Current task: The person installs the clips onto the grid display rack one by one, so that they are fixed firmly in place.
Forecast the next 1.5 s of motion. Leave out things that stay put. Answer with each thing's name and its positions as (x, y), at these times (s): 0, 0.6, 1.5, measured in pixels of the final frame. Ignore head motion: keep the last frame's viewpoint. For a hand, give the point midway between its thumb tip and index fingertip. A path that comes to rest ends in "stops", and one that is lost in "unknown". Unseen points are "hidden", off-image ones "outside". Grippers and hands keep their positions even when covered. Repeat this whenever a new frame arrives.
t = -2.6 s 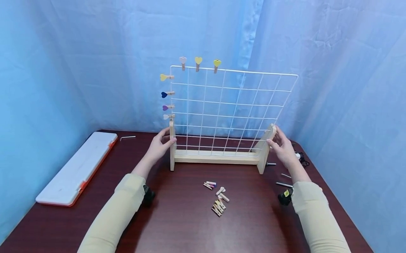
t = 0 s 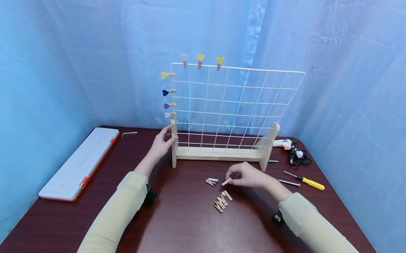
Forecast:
pale pink heart clip: (226, 181) (247, 134) (244, 63)
right hand: (231, 179) (246, 134) (248, 57)

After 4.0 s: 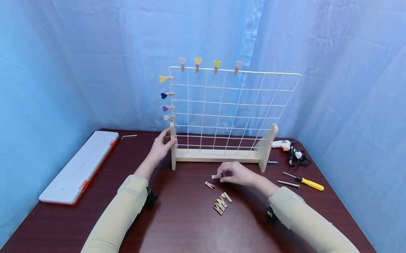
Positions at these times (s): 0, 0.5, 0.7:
navy blue heart clip: (216, 176) (226, 155) (232, 141)
right hand: (222, 178) (232, 154) (238, 139)

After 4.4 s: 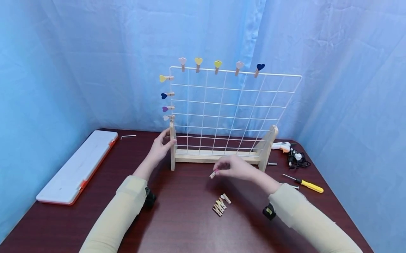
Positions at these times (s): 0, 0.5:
magenta heart clip: (214, 173) (249, 121)
right hand: (218, 171) (252, 118)

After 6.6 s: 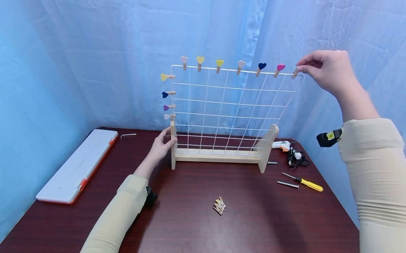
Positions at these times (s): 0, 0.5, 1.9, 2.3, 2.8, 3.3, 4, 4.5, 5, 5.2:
orange heart clip: (222, 202) (222, 202) (221, 202) (222, 190) (253, 144) (298, 109) (302, 88) stops
right hand: (301, 68) (297, 71) (222, 197) (228, 187) (260, 143) (306, 108) (310, 86) (312, 87) (266, 121) (238, 145)

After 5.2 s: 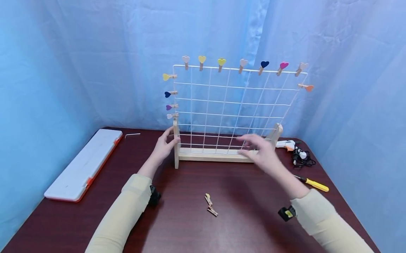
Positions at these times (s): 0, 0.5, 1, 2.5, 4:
yellow heart clip: (208, 200) (208, 200) (208, 199) (271, 128) (296, 104)
right hand: (241, 145) (212, 183) (209, 194) (279, 129) (305, 104)

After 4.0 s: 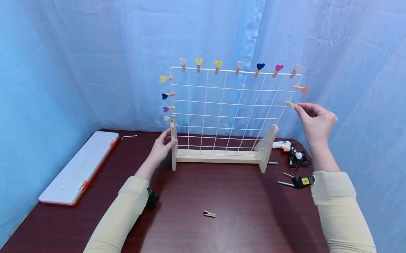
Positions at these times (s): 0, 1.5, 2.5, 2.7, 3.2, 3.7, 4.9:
small wooden heart clip: (209, 214) (209, 214) (215, 209) (220, 199) (253, 159) (286, 125) (283, 117)
right hand: (300, 105) (207, 208) (216, 204) (221, 195) (256, 157) (293, 126) (288, 118)

